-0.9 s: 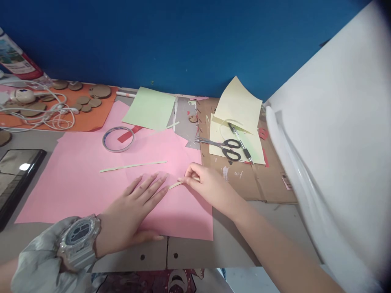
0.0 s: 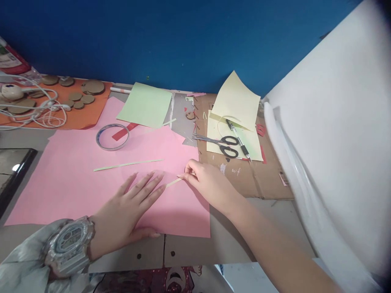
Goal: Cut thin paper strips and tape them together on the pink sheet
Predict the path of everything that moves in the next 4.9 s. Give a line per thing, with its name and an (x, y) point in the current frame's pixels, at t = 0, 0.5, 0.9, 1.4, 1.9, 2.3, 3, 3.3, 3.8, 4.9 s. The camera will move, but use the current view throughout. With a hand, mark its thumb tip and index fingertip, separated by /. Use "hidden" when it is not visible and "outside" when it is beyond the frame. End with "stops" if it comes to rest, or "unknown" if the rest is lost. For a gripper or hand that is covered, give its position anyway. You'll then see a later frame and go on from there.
thin pale yellow paper strip: (169, 185) (169, 184) (168, 185) (169, 184) (162, 185) (155, 188) stops
right hand: (181, 174)/(190, 178) (182, 173)/(190, 177) (182, 174)/(189, 177) (183, 174)/(189, 178) (176, 175)/(182, 179) (170, 178)/(176, 181) stops

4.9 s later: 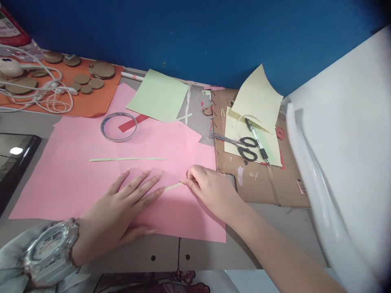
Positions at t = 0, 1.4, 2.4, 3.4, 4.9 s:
thin pale yellow paper strip: (169, 188) (168, 190) (185, 183) stops
right hand: (186, 178)/(192, 182) (185, 179)/(192, 183) (193, 175)/(199, 181) (200, 174)/(205, 181) (191, 210)/(189, 183)

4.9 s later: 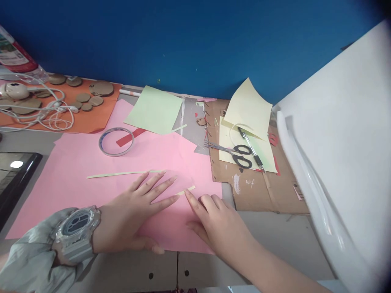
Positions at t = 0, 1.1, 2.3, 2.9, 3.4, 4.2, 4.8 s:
thin pale yellow paper strip: (180, 193) (193, 184) stops
thin pale green paper strip: (125, 173) (125, 173) (125, 173) (135, 169) (160, 173) (149, 167) (166, 182)
left hand: (163, 254)/(180, 196) (157, 255)/(179, 200) (124, 160)/(161, 174) (123, 146)/(128, 148) (145, 169)/(145, 171) (141, 167)/(143, 161) (147, 209)/(149, 183)
right hand: (190, 222)/(187, 193) (201, 210)/(199, 189) (142, 248)/(135, 215) (162, 171)/(162, 168) (183, 169)/(179, 176) (140, 169)/(145, 175) (169, 178)/(168, 186)

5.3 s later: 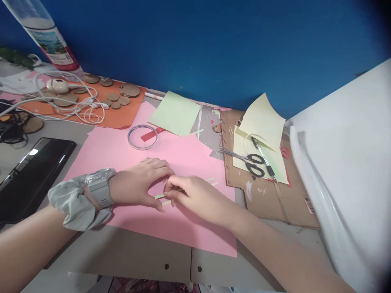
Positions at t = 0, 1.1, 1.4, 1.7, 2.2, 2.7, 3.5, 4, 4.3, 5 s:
thin pale green paper strip: (164, 195) (163, 201) (163, 201) (163, 200) (173, 194) (170, 194) (168, 197) stops
left hand: (168, 213)/(170, 184) (162, 200)/(176, 181) (162, 201)/(176, 183) (161, 199)/(176, 183) (158, 197)/(174, 184) (156, 196)/(175, 182) (157, 198)/(174, 183) (157, 198)/(174, 182) (156, 198)/(174, 182) (157, 199)/(177, 177)
right hand: (172, 192)/(169, 200) (167, 195)/(170, 203) (167, 196)/(170, 203) (168, 198)/(169, 204) stops

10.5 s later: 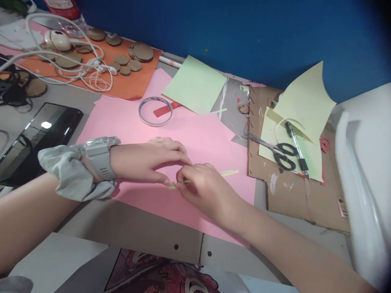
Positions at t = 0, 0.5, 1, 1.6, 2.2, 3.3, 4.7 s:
thin pale green paper strip: (187, 181) (196, 180) (201, 182) (205, 177) (205, 178) (205, 178) (197, 179)
left hand: (174, 184)/(189, 168) (183, 194)/(193, 162) (181, 191)/(193, 162) (180, 192)/(194, 161) (181, 194)/(174, 180) (171, 229)/(181, 180) unknown
right hand: (180, 183)/(182, 187) (189, 180)/(192, 188) (203, 178)/(207, 186) (223, 168)/(228, 181) (225, 171)/(231, 183) (223, 171)/(229, 182) (192, 183)/(202, 190)

